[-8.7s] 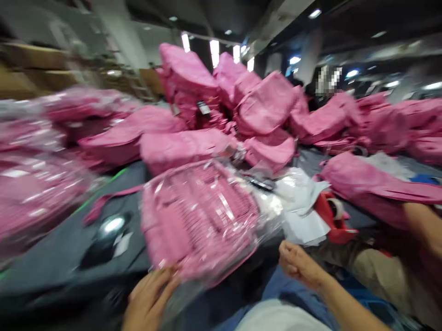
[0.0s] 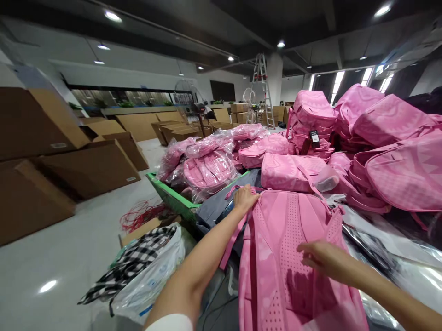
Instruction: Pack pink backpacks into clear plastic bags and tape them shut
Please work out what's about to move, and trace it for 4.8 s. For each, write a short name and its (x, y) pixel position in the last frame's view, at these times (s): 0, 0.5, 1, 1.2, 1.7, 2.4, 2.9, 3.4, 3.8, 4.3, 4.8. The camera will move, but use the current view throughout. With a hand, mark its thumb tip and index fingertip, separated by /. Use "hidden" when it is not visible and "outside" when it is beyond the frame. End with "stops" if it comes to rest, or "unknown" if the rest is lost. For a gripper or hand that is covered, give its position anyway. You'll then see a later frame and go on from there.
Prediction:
pink backpack: (297, 267) (293, 239) (291, 227) (286, 228) (296, 255) (289, 251) (289, 257) (292, 268) (292, 256) (289, 278) (286, 299)
right hand: (307, 257)/(303, 258) (250, 206)/(248, 209) (250, 204)/(247, 204) (248, 194)/(245, 190) (284, 286)/(280, 289) (321, 202)/(326, 205) (343, 198)/(349, 205) (326, 190)/(324, 183) (293, 207)/(295, 190) (299, 215)/(299, 203) (297, 217)/(295, 213)

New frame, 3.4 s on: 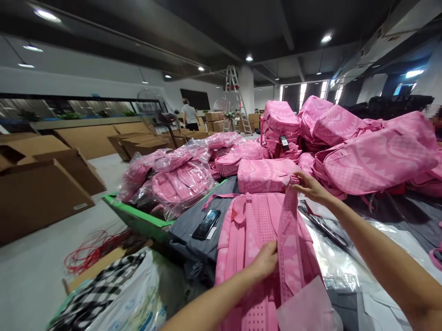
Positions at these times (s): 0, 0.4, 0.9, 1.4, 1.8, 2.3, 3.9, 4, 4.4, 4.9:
pink backpack: (266, 262) (268, 252) (268, 274) (267, 296) (267, 267) (270, 260) (260, 263) (260, 265) (260, 262) (255, 264)
left hand: (290, 252)/(290, 254) (262, 233)/(259, 247) (251, 213)/(248, 201) (252, 216)/(252, 216) (277, 226)/(265, 209) (272, 221)/(263, 204) (267, 214)/(267, 205) stops
right hand: (288, 186)/(288, 181) (268, 206)/(269, 191) (273, 213)/(272, 202) (273, 216)/(272, 212) (270, 209)/(269, 205) (281, 209)/(274, 197) (279, 224)/(279, 227) (295, 240)/(293, 241) (296, 241)/(300, 249) outside

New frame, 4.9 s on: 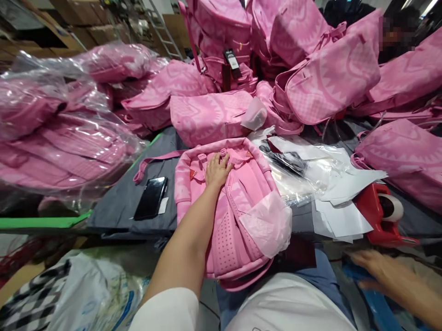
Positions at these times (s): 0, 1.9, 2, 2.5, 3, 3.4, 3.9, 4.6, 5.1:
pink backpack: (228, 210) (220, 202) (221, 196) (226, 186) (227, 183) (226, 182) stops
left hand: (230, 162)/(227, 153) (237, 209)/(235, 217) (239, 211)/(235, 218) (233, 212)/(229, 190) (244, 221)/(235, 229) (241, 221)/(233, 227) (241, 218)/(233, 224) (238, 193)/(237, 175) (239, 194)/(234, 180)
right hand: (347, 262)/(344, 259) (228, 251)/(228, 248) (233, 260)/(234, 263) (230, 215)/(236, 217) (222, 191)/(228, 197) (224, 182)/(229, 189) (222, 183)/(226, 189) (237, 159)/(235, 168) (230, 164)/(232, 174)

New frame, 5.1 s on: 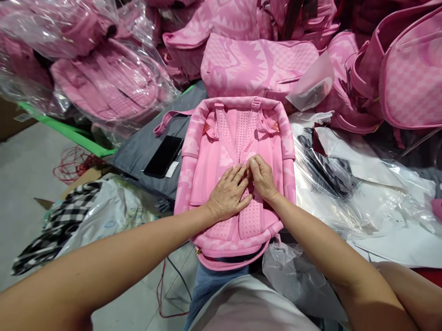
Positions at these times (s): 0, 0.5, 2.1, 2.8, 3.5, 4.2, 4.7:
pink backpack: (237, 175) (238, 176) (238, 175) (240, 225) (258, 214) (249, 240) (249, 240)
clear plastic bag: hidden hidden hidden hidden (344, 133) (292, 218) (299, 229)
left hand: (250, 193)/(251, 174) (249, 195)/(252, 174) (248, 182)/(251, 171) (257, 179)/(251, 156) (263, 176)/(258, 156) (244, 246)/(247, 230) (258, 228)/(251, 202)
right hand: (251, 157)/(250, 169) (245, 161)/(247, 172) (227, 233)/(231, 228) (273, 166)/(265, 152) (418, 69)/(405, 97) (332, 226)/(323, 220) (421, 232)/(368, 218)

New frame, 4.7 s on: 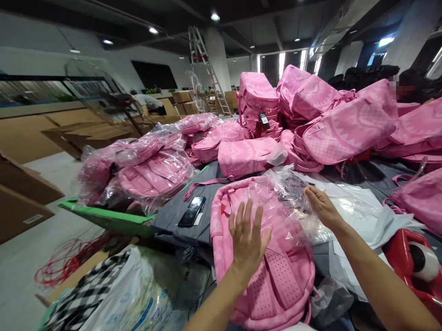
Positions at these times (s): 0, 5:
clear plastic bag: (280, 211) (243, 224)
left hand: (263, 224)/(256, 205) (237, 283)/(247, 292)
right hand: (305, 189)/(306, 199) (319, 238)/(330, 252)

